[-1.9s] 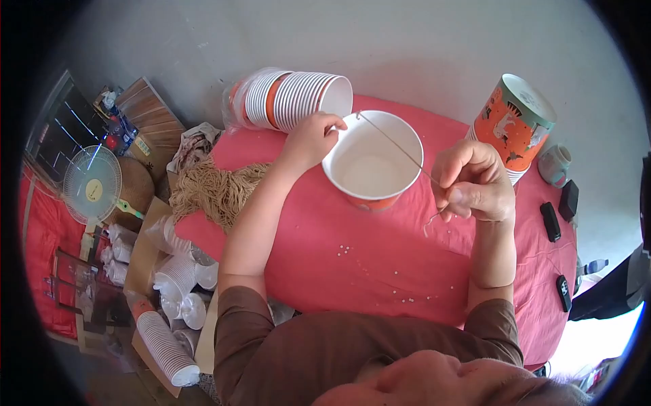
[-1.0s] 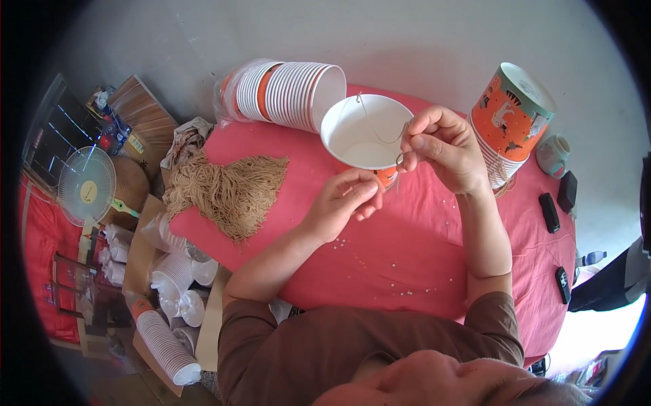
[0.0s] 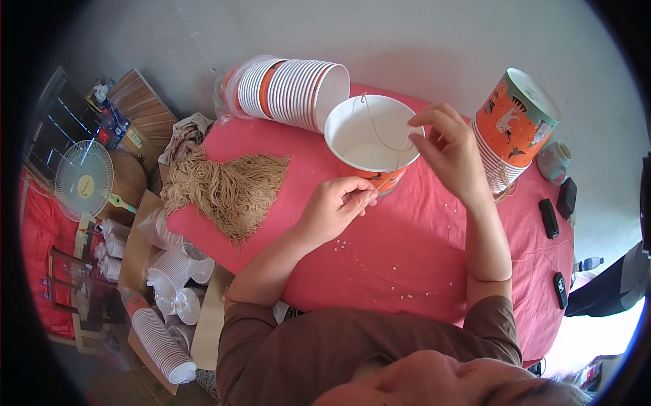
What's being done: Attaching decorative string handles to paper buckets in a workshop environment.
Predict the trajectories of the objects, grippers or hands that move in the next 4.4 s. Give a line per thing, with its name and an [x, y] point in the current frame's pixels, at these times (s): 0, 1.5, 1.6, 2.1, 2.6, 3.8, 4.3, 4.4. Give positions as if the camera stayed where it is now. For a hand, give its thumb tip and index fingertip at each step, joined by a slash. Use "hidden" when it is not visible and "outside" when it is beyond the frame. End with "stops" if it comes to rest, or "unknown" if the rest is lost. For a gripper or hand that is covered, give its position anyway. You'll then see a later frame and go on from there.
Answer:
orange printed paper bucket: [372, 142] [393, 136] [397, 137] [398, 137] [395, 142] [390, 153] stops
tan string handle: [403, 149] [393, 136] [399, 131] [396, 137] [387, 147] [396, 150] [388, 173] [366, 175]
left hand: [371, 195]/[375, 192] [366, 190]/[369, 184] [366, 190]/[370, 184] [365, 190]/[370, 185] [365, 187]/[368, 178] [340, 162]/[339, 158] [339, 134]/[343, 135] [342, 136]/[348, 133]
right hand: [418, 140]/[416, 124] [398, 182]/[399, 178] [396, 185]/[398, 181] [395, 188]/[398, 184] [388, 190]/[387, 186] [395, 172]/[398, 162] [397, 165]/[395, 155] [387, 168]/[387, 157]

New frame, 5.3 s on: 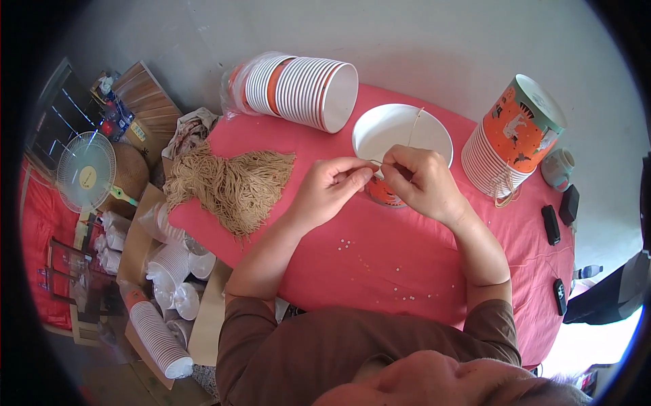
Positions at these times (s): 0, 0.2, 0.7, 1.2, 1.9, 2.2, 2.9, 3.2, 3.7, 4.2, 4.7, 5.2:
tan string handle: [379, 164] [374, 161] [367, 171] [391, 171] [378, 174] [380, 168] [391, 164] [392, 169] [380, 168] [378, 165] [391, 165] [381, 173]
left hand: [369, 173]/[377, 169] [367, 169]/[377, 166] [352, 151]/[362, 154] [361, 164]/[366, 161] [372, 176]/[376, 172] [370, 173]/[372, 170] [378, 169]/[376, 166] [388, 180]/[389, 176] [371, 167]/[374, 167] [370, 167]/[375, 168] [372, 176]/[375, 173] [374, 177]/[379, 174]
right hand: [389, 172]/[390, 171] [386, 182]/[386, 176] [379, 192]/[382, 187] [410, 164]/[405, 154] [389, 178]/[387, 171] [391, 172]/[395, 164] [413, 164]/[412, 159] [400, 166]/[399, 161] [392, 176]/[391, 164] [390, 177]/[391, 165] [410, 165]/[410, 160] [394, 173]/[393, 170]

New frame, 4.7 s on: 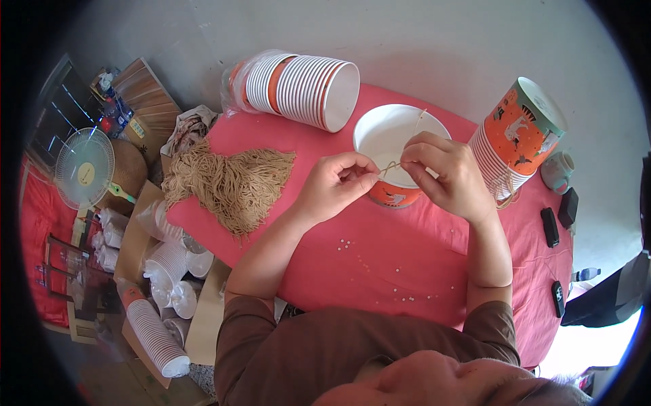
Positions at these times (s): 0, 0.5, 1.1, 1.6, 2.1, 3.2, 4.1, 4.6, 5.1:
tan string handle: [393, 165] [383, 173] [381, 175] [381, 177] [379, 173] [375, 170] [382, 172] [385, 172] [385, 180]
right hand: [412, 165]/[413, 161] [395, 174]/[395, 170] [389, 179]/[392, 174] [388, 179]/[388, 181] [382, 173]/[388, 169] [384, 179]/[382, 168] [393, 178]/[399, 173] [404, 178]/[404, 171] [396, 188]/[396, 177]

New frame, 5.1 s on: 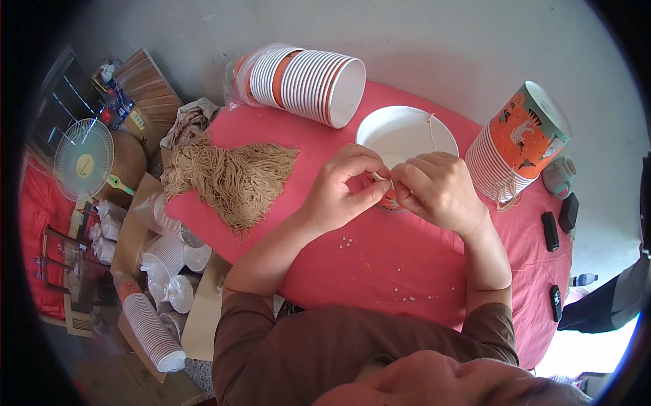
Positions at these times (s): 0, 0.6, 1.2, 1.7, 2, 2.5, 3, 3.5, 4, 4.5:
orange printed paper bucket: [403, 153] [403, 153] [403, 153] [403, 153] [397, 162] [382, 161] [382, 159] [549, 78] [535, 119] [530, 128]
tan string handle: [391, 179] [411, 165] [429, 152] [432, 151] [436, 141] [398, 137] [480, 94] [524, 74] hidden hidden
left hand: [385, 185]/[383, 177] [382, 185]/[379, 181] [381, 185]/[377, 183] [365, 180]/[369, 162] [359, 162]/[355, 149] [339, 132]/[341, 130] [332, 121]/[337, 121] [340, 138]/[344, 137] [341, 143]/[344, 142] [343, 148]/[346, 146]
right hand: [402, 187]/[402, 176] [427, 166]/[433, 162] [464, 140]/[467, 138] [459, 140]/[462, 138] [461, 141]/[462, 133] [432, 211]/[425, 169] [436, 184]/[431, 153] [595, 51]/[584, 47] [575, 101]/[566, 100] [568, 111]/[558, 109]

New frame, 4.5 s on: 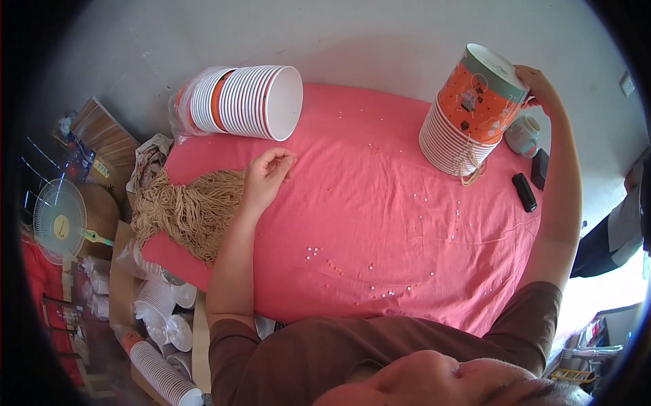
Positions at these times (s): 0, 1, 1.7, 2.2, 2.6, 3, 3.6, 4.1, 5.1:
orange printed paper bucket: [283, 103] [283, 103] [284, 102] [292, 108] [291, 111] [290, 113] [293, 116] [309, 105] [302, 107]
stack of nested buckets in plastic sleeve: [237, 101] [237, 101] [233, 104] [236, 106] [236, 107] [240, 106] [247, 104] [257, 97] [250, 102]
left hand: [290, 159]/[294, 157] [258, 146]/[250, 133] [269, 148]/[238, 121] [267, 151]/[247, 128] [248, 143]/[233, 131] [209, 110]/[191, 108] [210, 97]/[200, 101] [228, 90]/[216, 92] [260, 123]/[220, 117]
right hand: [519, 69]/[508, 69] [409, 82]/[403, 62] [275, 142]/[274, 137] [285, 151]/[287, 148] [286, 156]/[281, 144] [288, 157]/[280, 145] [288, 159]/[282, 150] [297, 148]/[294, 140] [296, 151]/[288, 139]

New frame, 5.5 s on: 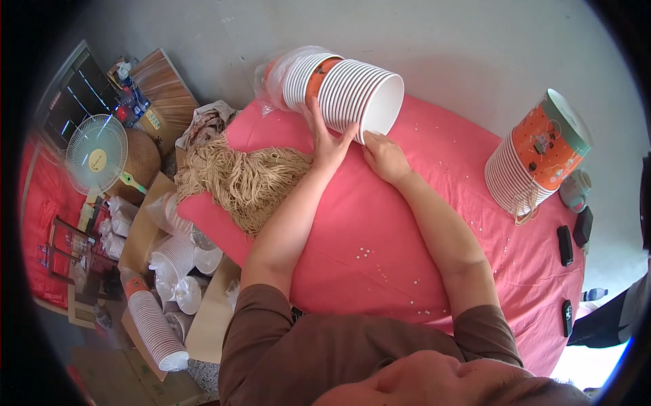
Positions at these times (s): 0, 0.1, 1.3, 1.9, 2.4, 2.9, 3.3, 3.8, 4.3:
orange printed paper bucket: [381, 108] [382, 107] [394, 111] [428, 141] [412, 140] [410, 141] [411, 141] [411, 147] [440, 194]
left hand: [354, 123]/[308, 98] [358, 126]/[310, 98] [362, 126]/[313, 98] [359, 125]/[313, 99] [356, 125]/[312, 99] [355, 125]/[312, 100] [354, 125]/[312, 99] [351, 129]/[311, 99] [374, 173]/[376, 158]
right hand: [367, 149]/[362, 136] [367, 149]/[363, 138] [378, 147]/[387, 151] [412, 178]/[416, 176] [390, 190]/[396, 179] [389, 193]/[394, 180] [390, 189]/[399, 190] [394, 197]/[403, 193] [425, 241]/[428, 220]

